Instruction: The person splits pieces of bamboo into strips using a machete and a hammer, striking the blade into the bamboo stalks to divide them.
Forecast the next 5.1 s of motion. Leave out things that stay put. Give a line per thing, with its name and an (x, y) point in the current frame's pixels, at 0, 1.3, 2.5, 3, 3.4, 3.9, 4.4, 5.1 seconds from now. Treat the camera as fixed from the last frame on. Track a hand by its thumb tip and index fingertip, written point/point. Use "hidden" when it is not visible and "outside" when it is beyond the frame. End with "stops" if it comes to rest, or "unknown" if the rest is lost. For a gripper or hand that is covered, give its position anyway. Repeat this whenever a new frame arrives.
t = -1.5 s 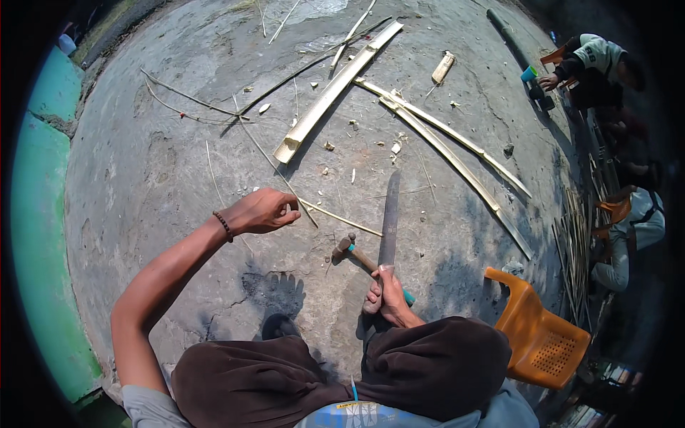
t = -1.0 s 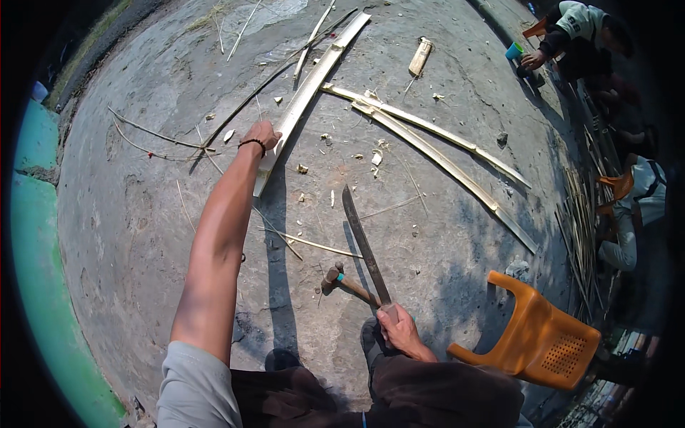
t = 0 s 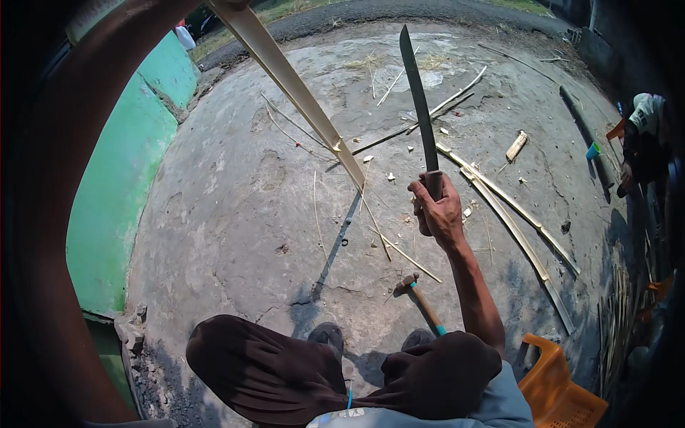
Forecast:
machete: (427, 134) (309, 99) (419, 140) (386, 179) (401, 214) (398, 205) (435, 194) (461, 250)
wide split bamboo slat: (273, 59) (302, 47) (361, 71) (317, 61) (325, 58) (355, 57) (373, 69) (397, 61)
left hand: outside outside outside (294, 3)/outside outside outside (350, 1)/outside outside
right hand: (413, 182)/(420, 180) (341, 138)/(356, 131) (401, 193)/(417, 173) (397, 189)/(390, 205) (403, 219)/(397, 224) (400, 217)/(401, 216) (428, 209)/(425, 208) (466, 262)/(481, 254)

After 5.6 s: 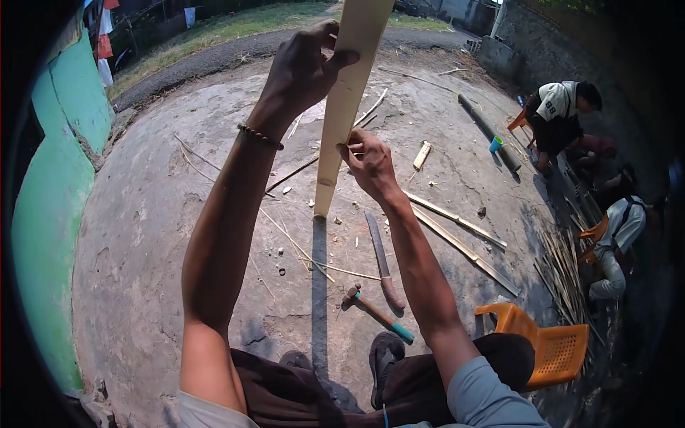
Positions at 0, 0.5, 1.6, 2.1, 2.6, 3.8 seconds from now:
machete: (382, 260) (382, 260) (382, 260) (382, 260) (374, 259) (314, 233)
wide split bamboo slat: (346, 96) (401, 95) (310, 133) (280, 114) (261, 129) (274, 138)
left hand: (355, 51)/(346, 33) (399, 72)/(391, 53) (289, 104)/(278, 113) (273, 65)/(258, 59) (238, 61)/(226, 68) (253, 71)/(246, 50)
right hand: (327, 151)/(338, 131) (382, 134)/(383, 135) (353, 167)/(352, 164) (357, 249)/(360, 251) (370, 271)/(379, 263) (306, 241)/(306, 245)

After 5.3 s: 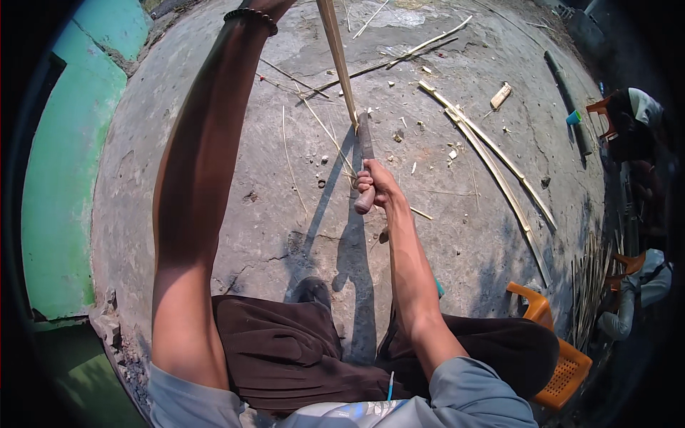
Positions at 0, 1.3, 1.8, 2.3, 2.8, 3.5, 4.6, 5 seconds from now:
machete: (366, 153) (425, 174) (425, 174) (423, 177) (470, 42) outside hidden hidden
wide split bamboo slat: (332, 37) (321, 5) (333, 23) outside outside outside outside outside
right hand: (364, 159)/(360, 157) (403, 147)/(407, 138) (400, 196)/(407, 195) (406, 200)/(428, 189) (430, 72)/(436, 56) outside unknown

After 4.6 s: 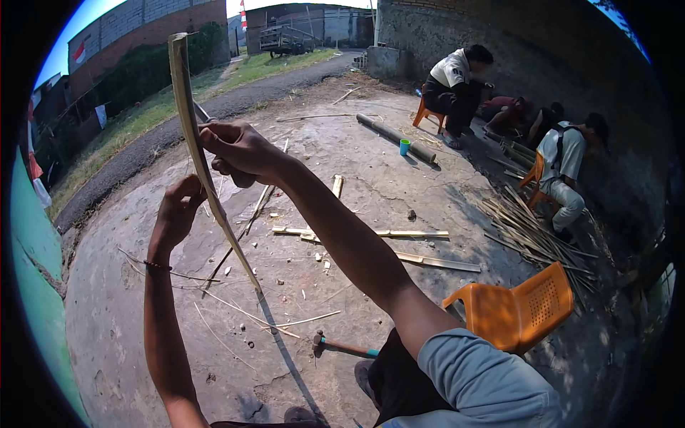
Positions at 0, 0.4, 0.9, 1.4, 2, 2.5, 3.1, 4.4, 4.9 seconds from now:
machete: (203, 116) (198, 114) (207, 114) (195, 108) (164, 105) (120, 83) (116, 71) (128, 68) (81, 139)
wide split bamboo slat: (201, 166) (201, 189) (210, 179) (223, 171) (194, 166) (216, 170) (213, 163) (207, 174) (196, 156)
left hand: (202, 190)/(204, 185) (199, 196)/(203, 184) (209, 194)/(212, 176) (194, 125)/(217, 127) (190, 132)/(189, 129) (128, 81)/(129, 93) (95, 69)/(100, 71) (127, 80)/(120, 69) unknown
right hand: (201, 132)/(193, 136) (188, 156)/(185, 133) (199, 163)/(191, 133) (218, 156)/(207, 127) (178, 166)/(171, 146) (213, 138)/(210, 129) (210, 118)/(211, 117) (211, 110)/(235, 92) (341, 351)/(342, 337)

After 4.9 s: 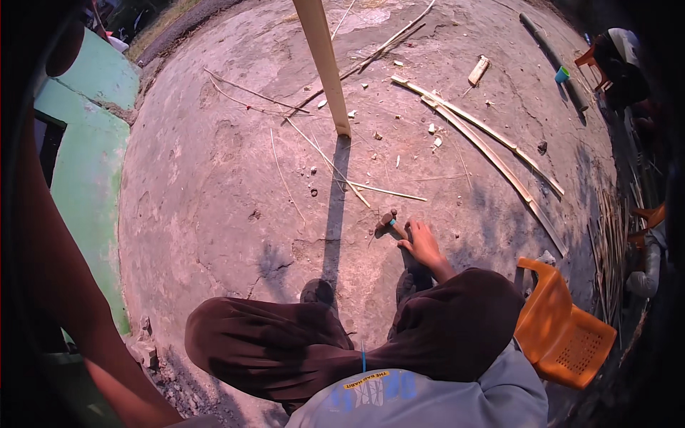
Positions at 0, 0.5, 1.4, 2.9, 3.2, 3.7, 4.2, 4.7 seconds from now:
hammer with teal grip: (407, 238) (446, 115) hidden hidden hidden hidden hidden hidden
right hand: (401, 239)/(410, 225) (442, 121)/(446, 114) unknown

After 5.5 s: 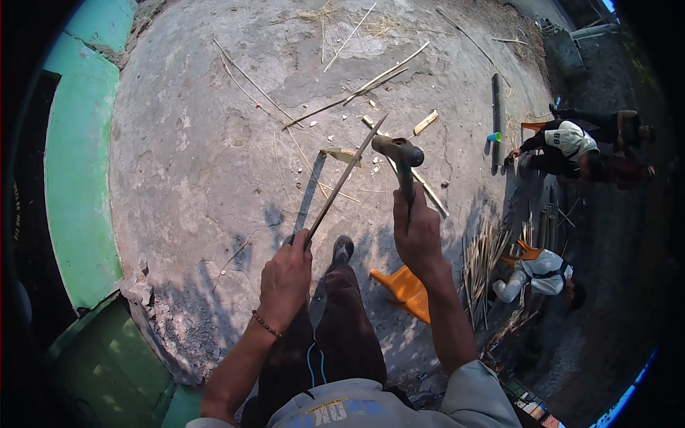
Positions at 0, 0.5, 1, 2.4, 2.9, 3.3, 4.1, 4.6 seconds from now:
machete: (332, 198) (332, 192) (316, 192) (336, 165) (324, 192) (320, 186) (311, 199) (293, 211)
hammer with teal grip: (407, 187) (392, 200) (376, 209) hidden hidden (451, 215) (442, 211) (377, 192)
wide split bamboo slat: (342, 156) (343, 162) (332, 157) hidden (338, 166) (330, 156) (327, 158) (305, 175)
left hand: (303, 248)/(302, 229) (301, 252)/(298, 234) (292, 237)/(290, 222) (305, 226)/(305, 223) (315, 221)/(305, 228) (322, 222)/(318, 232) (311, 252)/(302, 260) (303, 265)/(299, 272)
right hand: (396, 191)/(402, 195) (381, 209)/(390, 212) (372, 218)/(379, 219) (387, 272)/(389, 267) (392, 293)/(394, 289) (448, 209)/(444, 206) (441, 197)/(431, 198) (371, 180)/(365, 187)

